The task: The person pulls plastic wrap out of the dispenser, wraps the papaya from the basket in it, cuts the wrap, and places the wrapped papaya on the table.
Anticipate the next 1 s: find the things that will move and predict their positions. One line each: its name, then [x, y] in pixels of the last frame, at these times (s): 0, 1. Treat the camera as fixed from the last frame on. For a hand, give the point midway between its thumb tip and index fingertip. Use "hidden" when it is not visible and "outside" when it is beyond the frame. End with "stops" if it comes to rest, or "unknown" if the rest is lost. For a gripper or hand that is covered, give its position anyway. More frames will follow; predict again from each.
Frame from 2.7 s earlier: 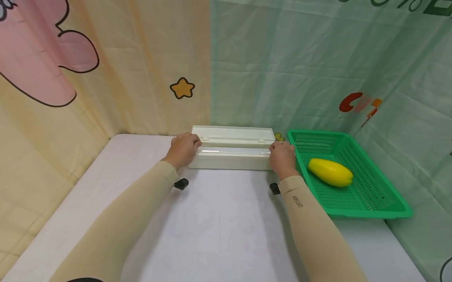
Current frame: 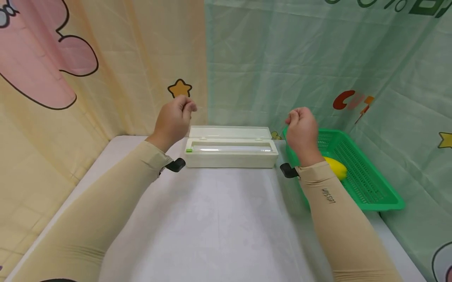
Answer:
left hand: [191, 106] [186, 93]
right hand: [292, 113] [306, 100]

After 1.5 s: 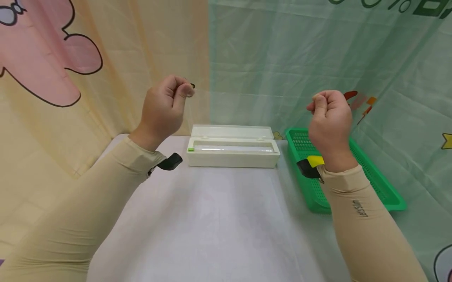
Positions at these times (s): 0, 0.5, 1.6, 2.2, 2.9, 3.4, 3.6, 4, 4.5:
clear plastic wrap sheet: [243, 120] [245, 120] [242, 152] [237, 184] [235, 196] stops
left hand: [187, 87] [184, 89] [189, 149] [200, 198] [194, 209] [196, 234] [192, 236] [186, 202] [193, 195]
right hand: [316, 97] [325, 99] [311, 147] [282, 189] [266, 214] [267, 211] stops

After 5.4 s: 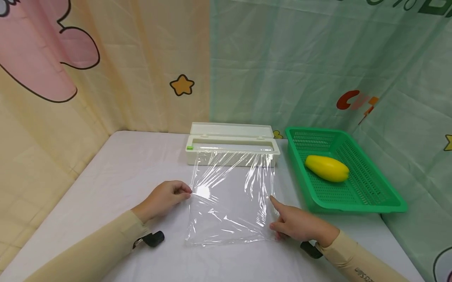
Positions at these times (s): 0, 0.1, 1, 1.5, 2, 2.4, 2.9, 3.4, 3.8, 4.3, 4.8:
left hand: [188, 197] [188, 197] [196, 210] [197, 222] [194, 221] [193, 220] [201, 222] [197, 224] stops
right hand: [268, 212] [268, 212] [271, 211] [271, 232] [282, 255] [283, 237] [278, 234] [277, 235] [278, 235] [281, 236] [282, 233]

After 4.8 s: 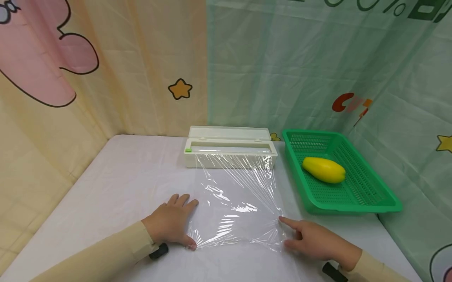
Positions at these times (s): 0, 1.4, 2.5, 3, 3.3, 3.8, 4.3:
yellow papaya: [324, 170] [324, 170] [324, 170] [323, 172] [324, 169] [327, 163] [315, 153]
right hand: [280, 234] [325, 155] [328, 171] [330, 172] [330, 170] [331, 163] [320, 153]

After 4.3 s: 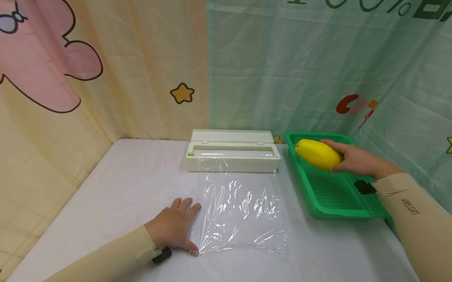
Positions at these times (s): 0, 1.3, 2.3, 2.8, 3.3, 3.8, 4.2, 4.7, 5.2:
yellow papaya: [319, 155] [239, 197] [233, 207] [232, 204] [232, 204] [232, 204] [232, 204] [232, 204] [232, 197]
clear plastic wrap sheet: [239, 208] [239, 210] [238, 207] [238, 206] [237, 205] [237, 204] [237, 200] [236, 193] [234, 188]
left hand: [197, 231] [197, 231] [198, 229] [200, 232] [191, 251] [190, 255] [190, 246] [190, 222] [191, 195]
right hand: [324, 156] [245, 196] [240, 204] [251, 206] [280, 260] [282, 255] [283, 239] [283, 214] [275, 189]

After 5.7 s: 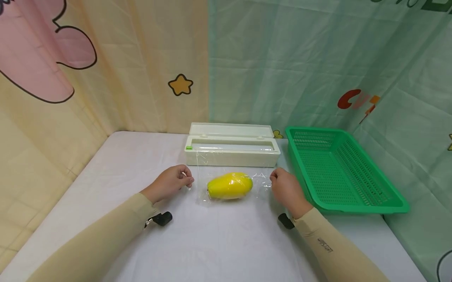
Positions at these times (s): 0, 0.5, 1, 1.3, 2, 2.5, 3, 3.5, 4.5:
yellow papaya: [230, 186] [230, 185] [231, 184] [229, 183] [230, 180] [229, 178] [229, 174] [229, 170] [230, 167]
clear plastic wrap sheet: [232, 181] [232, 180] [231, 180] [230, 179] [230, 176] [230, 174] [230, 171] [230, 167] [231, 165]
left hand: [189, 182] [192, 179] [215, 189] [214, 188] [213, 180] [214, 180] [212, 176] [212, 170] [216, 173]
right hand: [271, 180] [271, 180] [264, 174] [246, 189] [244, 186] [242, 183] [241, 177] [243, 170] [242, 168]

